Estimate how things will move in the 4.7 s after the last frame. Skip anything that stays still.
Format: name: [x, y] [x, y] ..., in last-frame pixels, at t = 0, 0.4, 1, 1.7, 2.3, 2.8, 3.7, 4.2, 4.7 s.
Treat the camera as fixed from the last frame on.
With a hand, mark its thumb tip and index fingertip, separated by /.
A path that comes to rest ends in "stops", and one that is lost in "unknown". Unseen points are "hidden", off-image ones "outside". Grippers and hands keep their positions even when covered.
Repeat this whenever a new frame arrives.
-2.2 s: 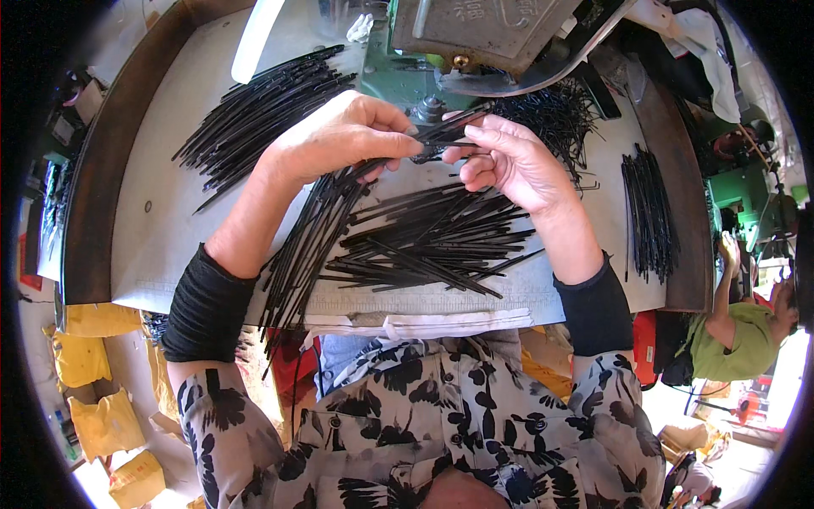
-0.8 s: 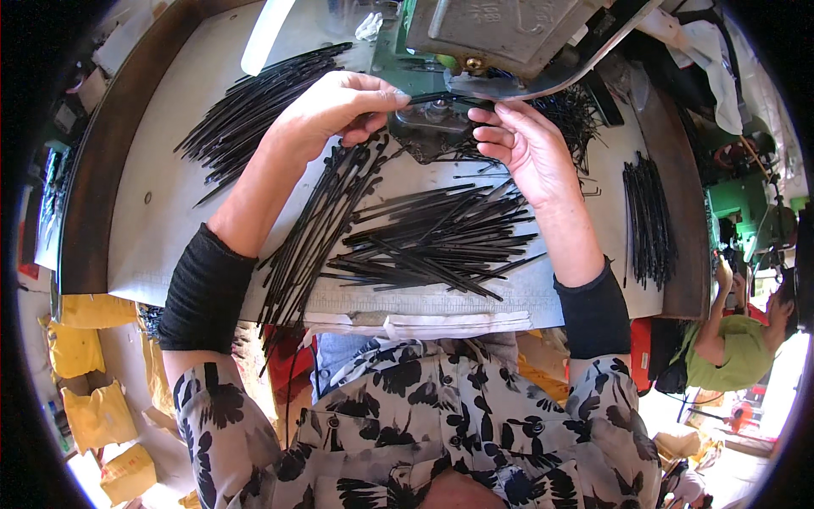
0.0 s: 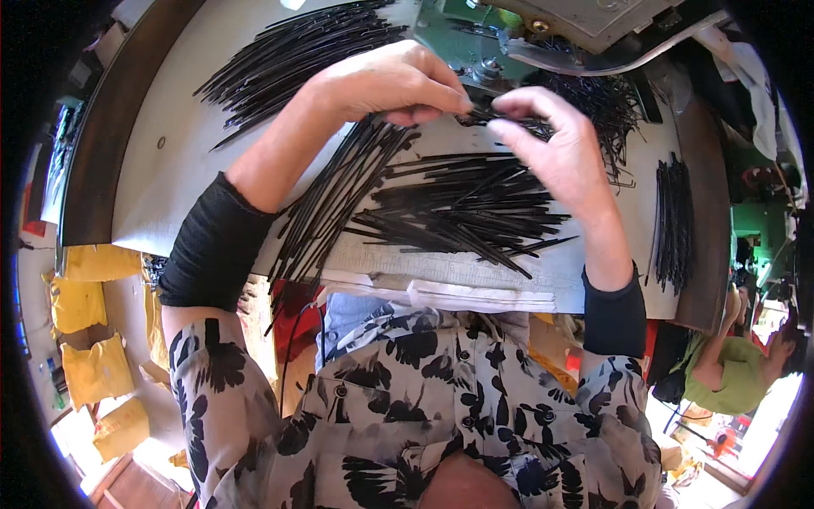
black folding umbrella rib assembly: [490, 117] [521, 124] [495, 174] [499, 171] [497, 168] [496, 170] [502, 167] [503, 167] [508, 169]
thin black umbrella rib: hidden hidden [391, 155] [400, 162] [401, 158] [395, 151] [436, 157] [434, 155] [490, 186]
left hand: [470, 105]/[457, 115] [443, 113]/[430, 91] [458, 82]/[457, 77] [480, 71]/[479, 63] [491, 63]/[482, 66] [483, 67]/[467, 86] [492, 67]/[483, 80] [488, 66]/[472, 83] [503, 74]/[475, 96]
right hand: [503, 123]/[508, 105] [519, 121]/[513, 107] [491, 145]/[479, 125] [497, 121]/[484, 110] [502, 114]/[487, 107] [499, 109]/[487, 110] [502, 92]/[491, 95] [500, 92]/[488, 96] [500, 100]/[488, 117]

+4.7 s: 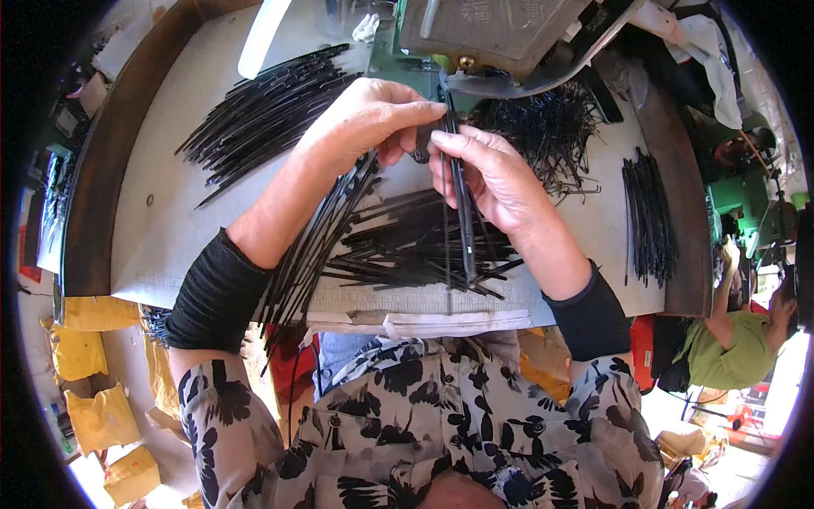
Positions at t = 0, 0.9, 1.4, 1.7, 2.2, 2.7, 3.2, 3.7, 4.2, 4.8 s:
short black metal strut: hidden hidden [436, 183] [423, 179] [408, 170] [429, 161] [405, 153] [396, 139] [395, 124] [388, 120]
thin hooked wire: hidden hidden [473, 171] [471, 170] [492, 136] [480, 138] [453, 138] [454, 133] stops
left hand: [445, 108]/[423, 132] [424, 192]/[418, 175] [422, 193]/[417, 174] [422, 186]/[418, 169] [430, 161]/[430, 154] [434, 156]/[432, 161] [429, 125]/[425, 141] [424, 118]/[420, 136] [418, 103]/[418, 123] [419, 100]/[414, 121]
right hand: [445, 133]/[436, 152] [607, 181]/[612, 157] [509, 160]/[514, 157] [506, 161]/[512, 157] [505, 137]/[505, 126] [484, 132]/[476, 125] [456, 139]/[444, 138] [461, 131]/[446, 135] [455, 117]/[440, 122] [453, 120]/[441, 128]

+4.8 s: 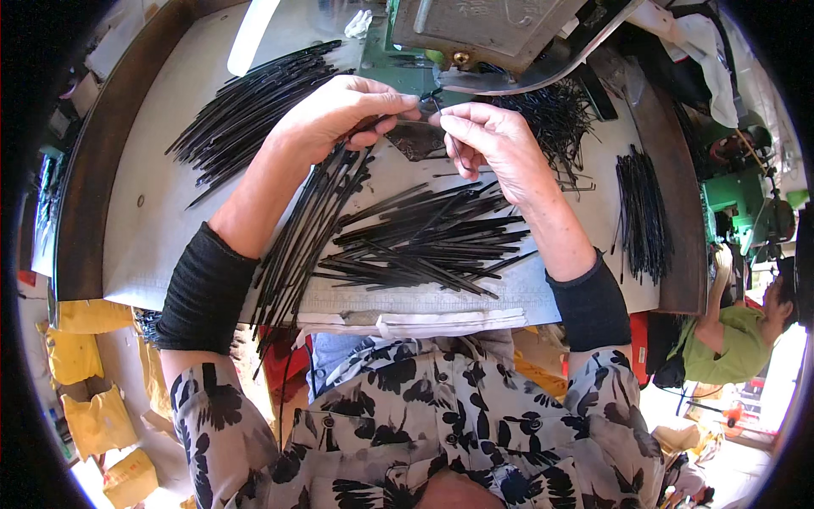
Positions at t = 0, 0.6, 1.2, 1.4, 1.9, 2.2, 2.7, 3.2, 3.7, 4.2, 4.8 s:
short black metal strut: [384, 118] [386, 115] [409, 124] [440, 153] [457, 169] [458, 174] [483, 210] [470, 214] [471, 206] [471, 201] [475, 201]
thin hooked wire: [448, 127] [450, 120] [475, 111] [485, 115] [487, 114] [480, 114] [450, 140] [442, 146] [442, 141] stops
black channel umbrella rib: hidden hidden hidden hidden hidden [266, 136] [318, 149] [346, 154] [353, 153] [352, 157] [354, 163]
left hand: [416, 99]/[411, 119] [417, 96]/[412, 118] [435, 109]/[429, 129] [455, 143]/[441, 160] [327, 113]/[321, 96] [332, 112]/[321, 100] [390, 114]/[388, 91] [414, 125]/[406, 94] [416, 121]/[409, 88] [415, 124]/[407, 90] [421, 111]/[409, 126]
right hand: [450, 120]/[438, 127] [459, 116]/[442, 120] [552, 95]/[486, 94] [513, 110]/[485, 108] [506, 105]/[484, 104] [501, 106]/[479, 106] [456, 134]/[433, 143] [442, 145]/[424, 150] [439, 138]/[425, 143] stops

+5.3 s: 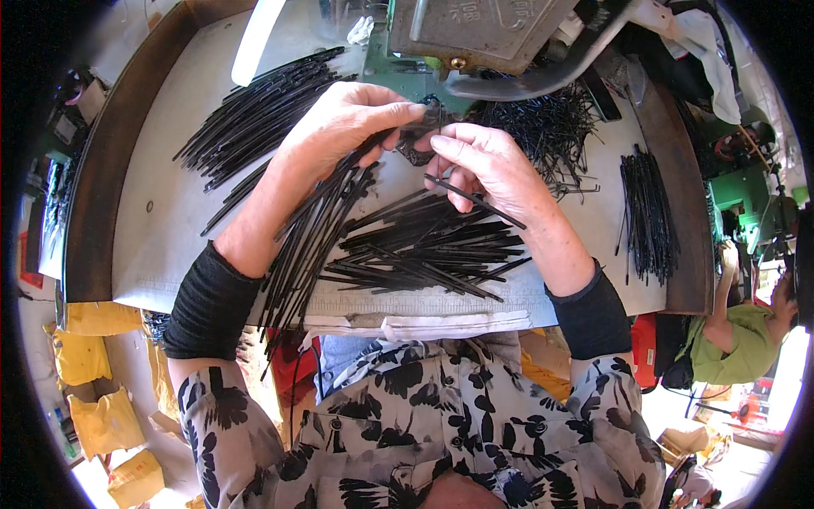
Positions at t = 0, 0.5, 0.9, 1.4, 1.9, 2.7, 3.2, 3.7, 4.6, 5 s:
short black metal strut: [476, 201] [441, 166] [439, 166] [444, 160] [450, 129] [439, 115] [452, 101] [454, 102] hidden hidden
black channel umbrella rib: [350, 165] [391, 177] [388, 177] [398, 184] [405, 135] [401, 117] [407, 100] [411, 101] [431, 120] [442, 143]
left hand: [419, 110]/[409, 131] [423, 150]/[418, 149] [417, 160]/[413, 154] [429, 177]/[422, 183] [421, 134]/[409, 146] [400, 110]/[394, 120] [402, 94]/[398, 109] [406, 95]/[401, 110] [405, 109]/[397, 123] [418, 137]/[408, 148]
right hand: [440, 139]/[423, 152] [424, 175]/[420, 184] [447, 165]/[436, 152] [463, 141]/[439, 142] [481, 113]/[466, 121] [495, 108]/[475, 112] [499, 104]/[483, 104] [502, 105]/[482, 102] [509, 102]/[496, 94] [439, 164]/[442, 149]

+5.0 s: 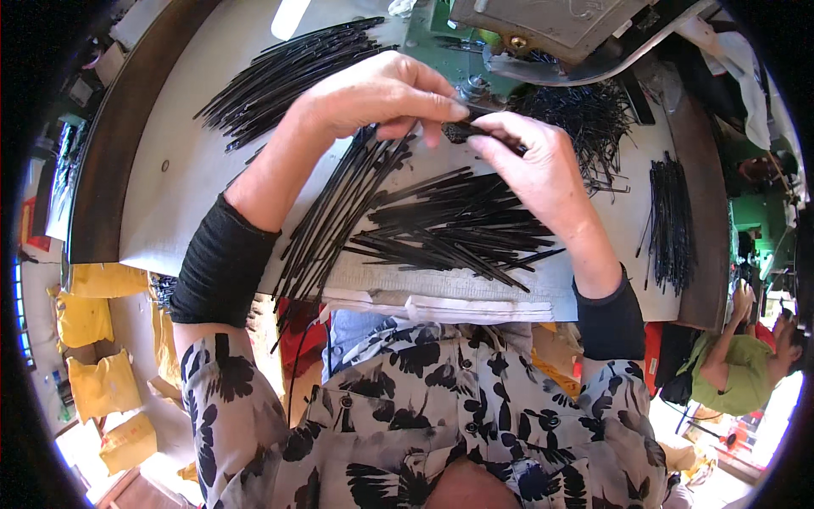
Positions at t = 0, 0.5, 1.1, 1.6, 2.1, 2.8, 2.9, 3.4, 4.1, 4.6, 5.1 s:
black channel umbrella rib: [483, 122] [500, 140] [483, 181] [482, 180] [483, 179] [484, 178] [484, 178] [476, 182] [495, 187] stops
thin black umbrella rib: hidden [355, 209] [368, 184] [376, 182] [380, 178] [384, 171] [384, 171] [381, 175] [409, 171] [424, 175] [426, 175]
left hand: [460, 113]/[447, 123] [413, 133]/[400, 121] [455, 87]/[442, 90] [455, 87]/[456, 83] [458, 81]/[458, 77] [474, 77]/[465, 69] [474, 77]/[465, 70] [473, 78]/[462, 79] [473, 82]/[464, 90] [475, 81]/[465, 98] [473, 86]/[464, 103]
right hand: [479, 143]/[482, 129] [492, 147]/[493, 154] [480, 170]/[461, 148] [480, 169]/[463, 151] unknown

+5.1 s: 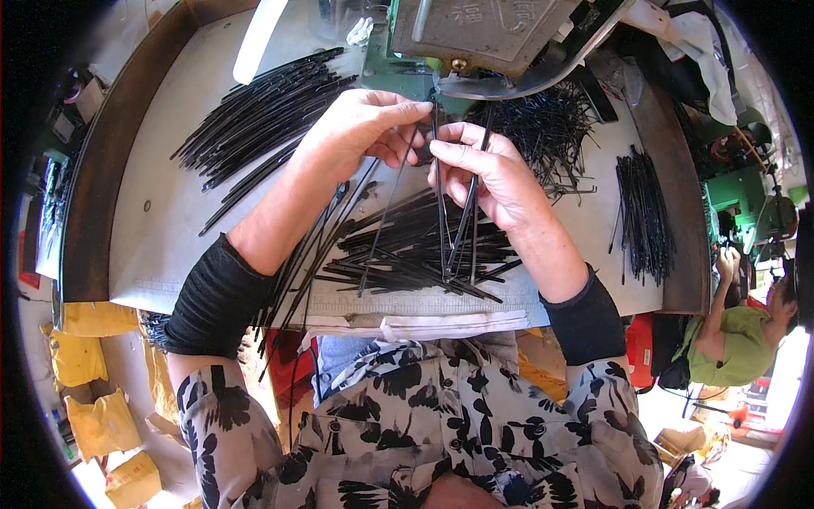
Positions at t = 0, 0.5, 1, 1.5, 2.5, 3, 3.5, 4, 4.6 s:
black channel umbrella rib: [458, 201] [472, 199] [616, 193] hidden hidden hidden hidden hidden hidden
thin black umbrella rib: [390, 200] [448, 223] hidden hidden hidden hidden hidden hidden hidden
short black metal strut: hidden hidden hidden [408, 185] [388, 169] [423, 178] [405, 140] [401, 136] [391, 123]
thin hooked wire: hidden hidden hidden hidden [522, 162] [493, 184] [454, 145] [455, 133] hidden
left hand: [427, 108]/[422, 125] [440, 108]/[422, 131] [413, 183]/[410, 168] [395, 187]/[394, 174] [422, 151]/[411, 147] [420, 158]/[429, 158] [413, 140]/[400, 153] [411, 126]/[406, 146] [404, 110]/[403, 129]
right hand: [443, 142]/[433, 143] [443, 142]/[438, 165] [608, 178]/[593, 173] [553, 178]/[549, 158] [534, 145]/[533, 132] [524, 185]/[518, 184] [469, 161]/[455, 152] [469, 151]/[455, 143] unknown

